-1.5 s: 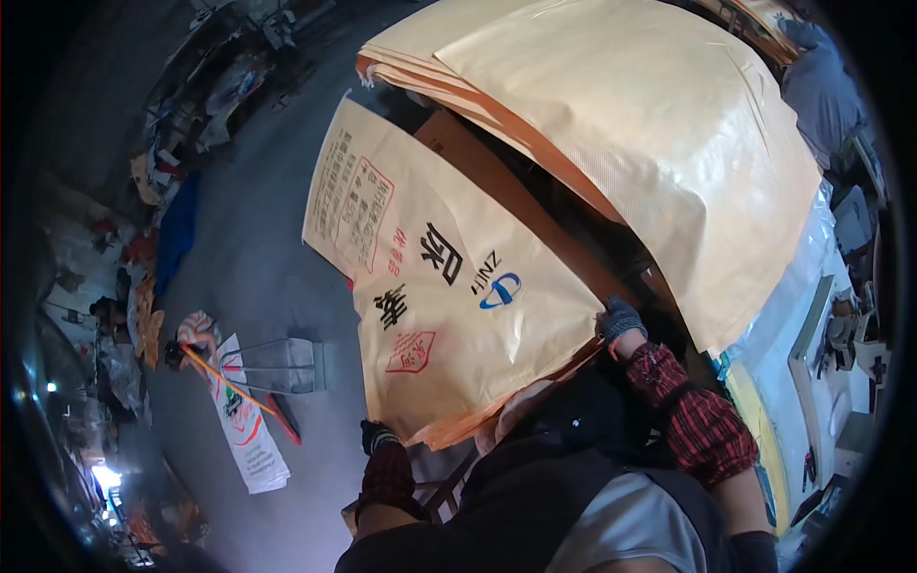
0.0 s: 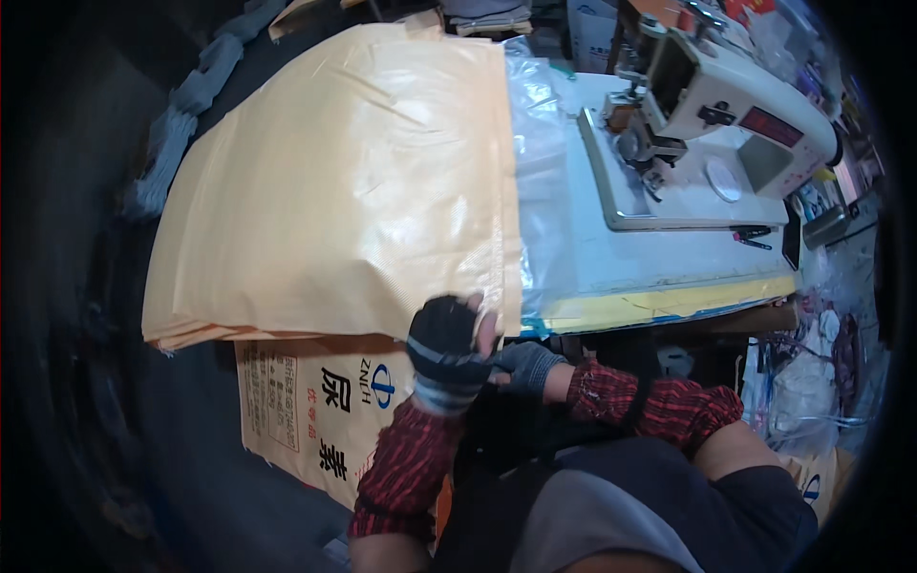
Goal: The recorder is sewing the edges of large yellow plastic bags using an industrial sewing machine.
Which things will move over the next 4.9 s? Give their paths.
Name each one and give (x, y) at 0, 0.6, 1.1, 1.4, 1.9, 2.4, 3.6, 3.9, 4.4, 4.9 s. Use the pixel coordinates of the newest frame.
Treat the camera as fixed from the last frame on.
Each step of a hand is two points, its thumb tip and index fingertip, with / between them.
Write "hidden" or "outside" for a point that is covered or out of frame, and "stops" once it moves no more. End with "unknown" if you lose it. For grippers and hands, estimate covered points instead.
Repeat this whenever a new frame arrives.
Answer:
yellow woven urea bag: (344, 193) (334, 187) (334, 205) (359, 217) (367, 207) (404, 237) (429, 246) (444, 252) (448, 250) (457, 256)
left hand: (480, 313)/(470, 295) (462, 218)/(460, 226) (411, 263)/(414, 269) (255, 281)/(261, 302) (466, 216)/(412, 184) (374, 91)/(389, 111) (552, 44)/(545, 61) (577, 94)/(562, 101) (590, 110)/(582, 111) (596, 168)/(588, 158)
right hand: (491, 380)/(492, 369) (553, 304)/(543, 302) (507, 243)/(513, 252) (529, 266)/(539, 250) (543, 186)/(544, 172) (604, 244)/(602, 228) (613, 271)/(602, 262) (613, 261)/(622, 253) (627, 197)/(627, 186) (640, 187)/(638, 185)

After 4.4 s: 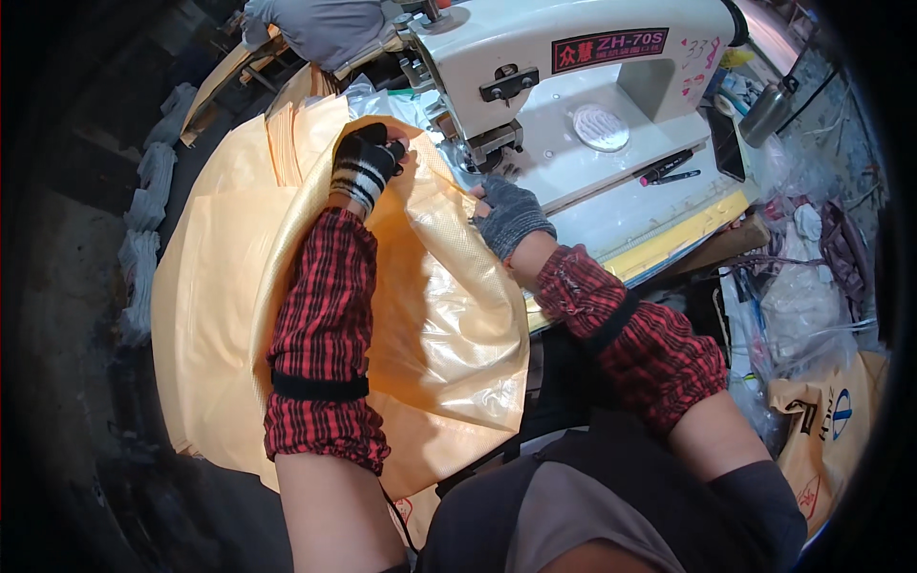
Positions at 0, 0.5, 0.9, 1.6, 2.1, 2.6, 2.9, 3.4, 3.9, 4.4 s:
yellow woven urea bag: (372, 301) (381, 302) (352, 296) (373, 287) (385, 283) (366, 293) (357, 293) (364, 283) (362, 268) (374, 259)
left hand: (406, 140)/(404, 141) (434, 193)/(423, 188) (460, 177)/(439, 183) (399, 117)/(385, 145) (414, 112)/(407, 133) (423, 138)/(422, 154) (460, 172)/(455, 175) (433, 166)/(433, 158) (428, 153)/(429, 142) (399, 161)/(394, 150)
right hand: (477, 207)/(479, 193) (479, 194)/(484, 189) (476, 201)/(490, 190) (483, 213)/(485, 201) (473, 193)/(487, 177) (517, 269)/(510, 214) (547, 312)/(537, 264) (534, 293)/(523, 247) (526, 291)/(512, 227) (516, 262)/(499, 204)

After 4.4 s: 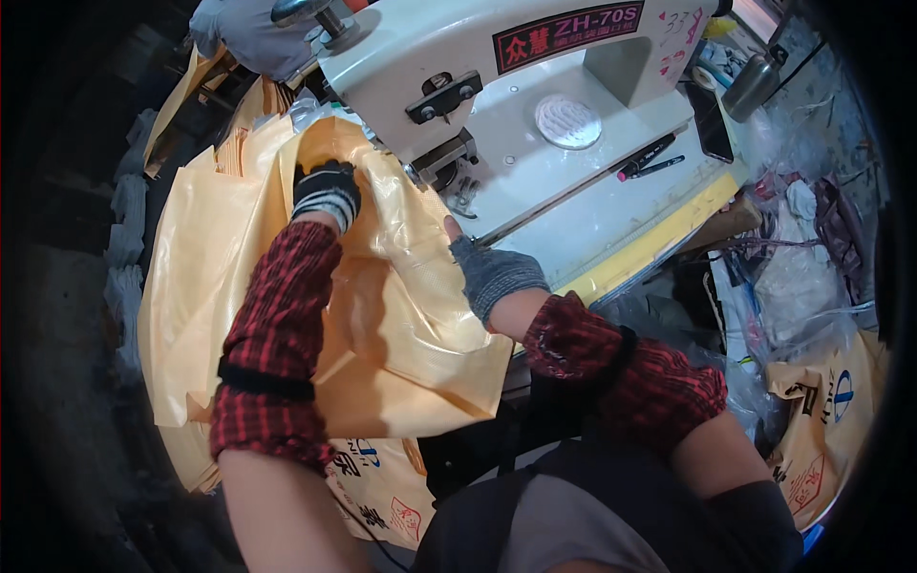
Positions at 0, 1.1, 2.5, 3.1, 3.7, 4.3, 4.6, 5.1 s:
yellow woven urea bag: (337, 294) (330, 326) (312, 304) (303, 265) (303, 255) (311, 291) (294, 287) (259, 266)
left hand: (352, 181)/(347, 169) (523, 470)/(515, 461) (515, 466)/(507, 456) (480, 459)/(476, 446) (506, 410)/(490, 404) (531, 410)/(522, 404) (490, 314)/(481, 315) (365, 253)/(367, 240)
right hand: (487, 282)/(463, 220) (439, 230)/(458, 209) (472, 310)/(485, 278) (466, 282)/(475, 253) (466, 304)/(466, 271) (465, 303)/(476, 271) (455, 283)/(469, 257) (478, 272)/(490, 276)

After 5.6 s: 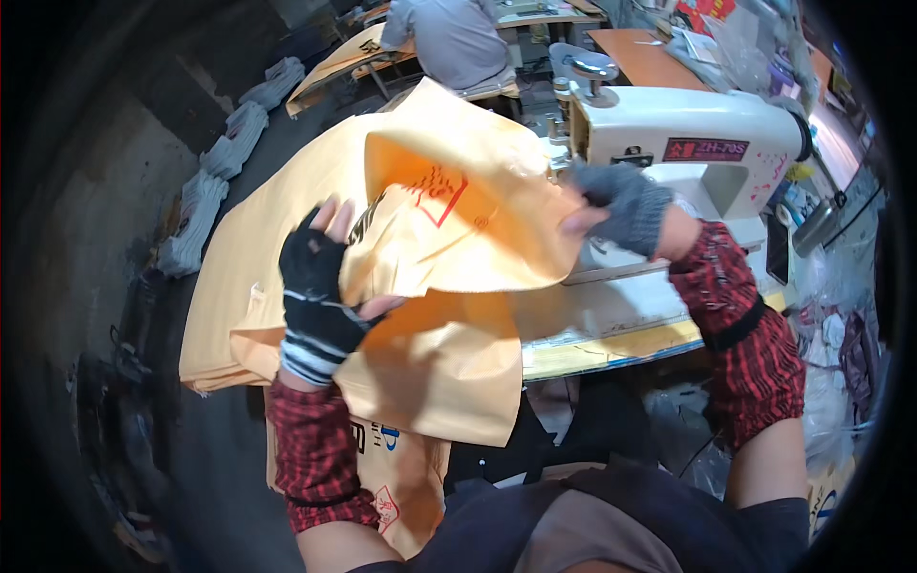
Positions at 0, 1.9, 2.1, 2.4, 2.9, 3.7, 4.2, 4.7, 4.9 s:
yellow woven urea bag: (423, 222) (314, 355) (334, 337) (315, 369) (321, 469) (367, 464) (363, 450) stops
yellow woven urea bag: hidden hidden hidden hidden (340, 238) (340, 238) (340, 238) (290, 255) (280, 249)
left hand: (385, 298)/(347, 220) (370, 478)/(377, 474) (416, 479)/(428, 480) (362, 517)/(370, 521) outside (413, 546)/(415, 555) (348, 486)/(331, 488) (370, 304)/(364, 292) (320, 295)/(320, 296)
right hand: (564, 220)/(564, 195) (474, 340)/(467, 330) (500, 228)/(488, 231) (460, 277)/(454, 278) (419, 414)/(428, 410) (450, 397)/(456, 393) (457, 387)/(458, 383) (472, 412)/(468, 395) (467, 448)/(461, 438)

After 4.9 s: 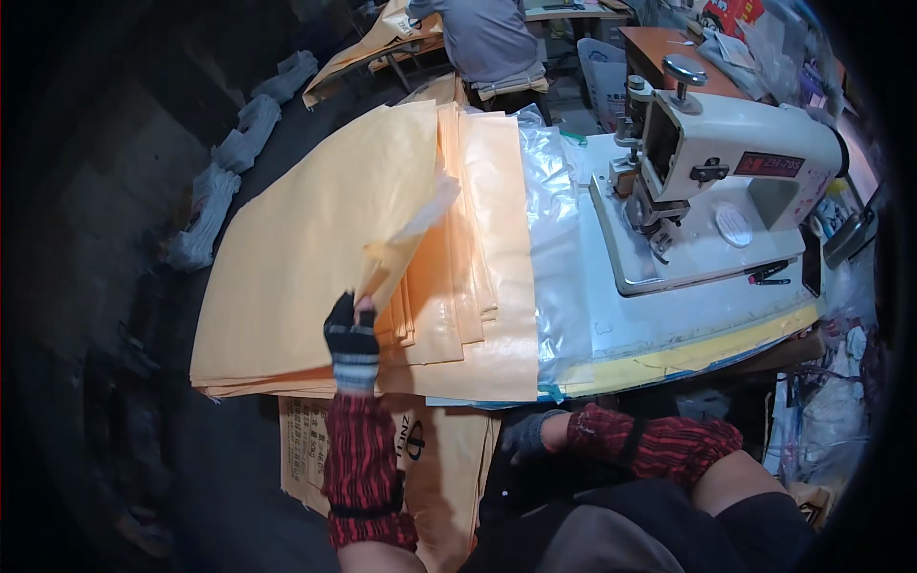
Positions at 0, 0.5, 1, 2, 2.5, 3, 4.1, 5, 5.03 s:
yellow woven urea bag: (315, 244) (385, 276) (378, 289) (383, 317) (375, 314) (386, 327) (352, 348) (299, 401) (294, 409)
left hand: (364, 297)/(363, 297) (419, 445)/(420, 436) (450, 339)/(448, 345) (464, 378)/(444, 355) (315, 359)/(323, 358) (325, 394)/(322, 392) (200, 410)/(200, 398) (194, 460)/(190, 448) (185, 458)/(177, 445)
right hand: (516, 459)/(508, 448) (491, 289)/(488, 291) (462, 326)/(475, 322) (499, 324)/(485, 320) (533, 333)/(530, 314) (452, 514)/(435, 497) (507, 195)/(511, 150) (375, 240)/(381, 193) (369, 245)/(379, 196)

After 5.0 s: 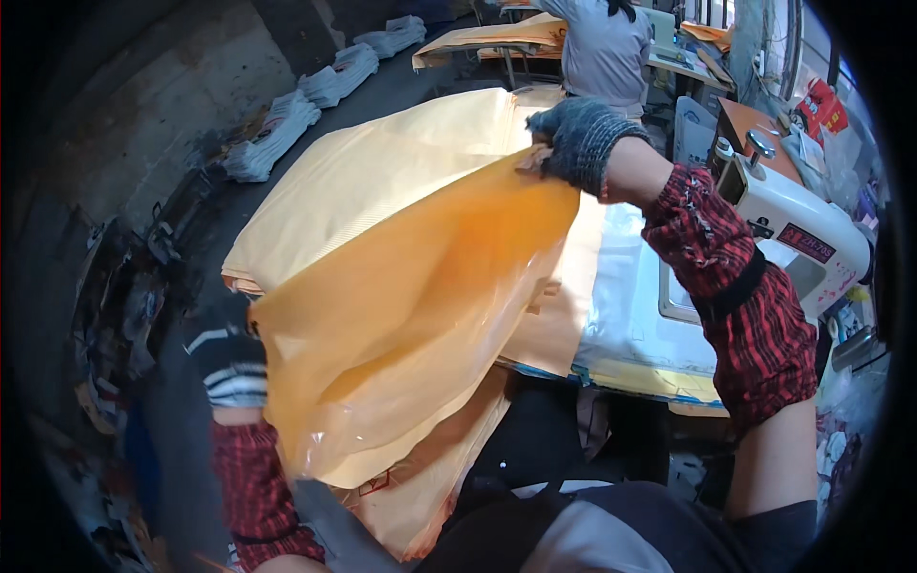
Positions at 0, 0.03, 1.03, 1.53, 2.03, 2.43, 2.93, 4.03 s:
yellow woven urea bag: (401, 279) (395, 283) (417, 261) (433, 257) (442, 258) (471, 278) (470, 284) (490, 283)
left hand: (239, 311)/(239, 300) (233, 303)/(230, 290) (338, 206)/(325, 194) (370, 204)/(360, 198) (370, 195)/(361, 191) (370, 172)/(359, 174) (388, 169)/(377, 169) (425, 162)/(412, 159)
right hand: (529, 173)/(537, 145) (524, 174)/(535, 146) (558, 195)/(566, 180) (575, 192)/(580, 185) (604, 218)/(589, 193) (629, 271)/(620, 248) (626, 277)/(625, 245) (614, 296)/(625, 279)

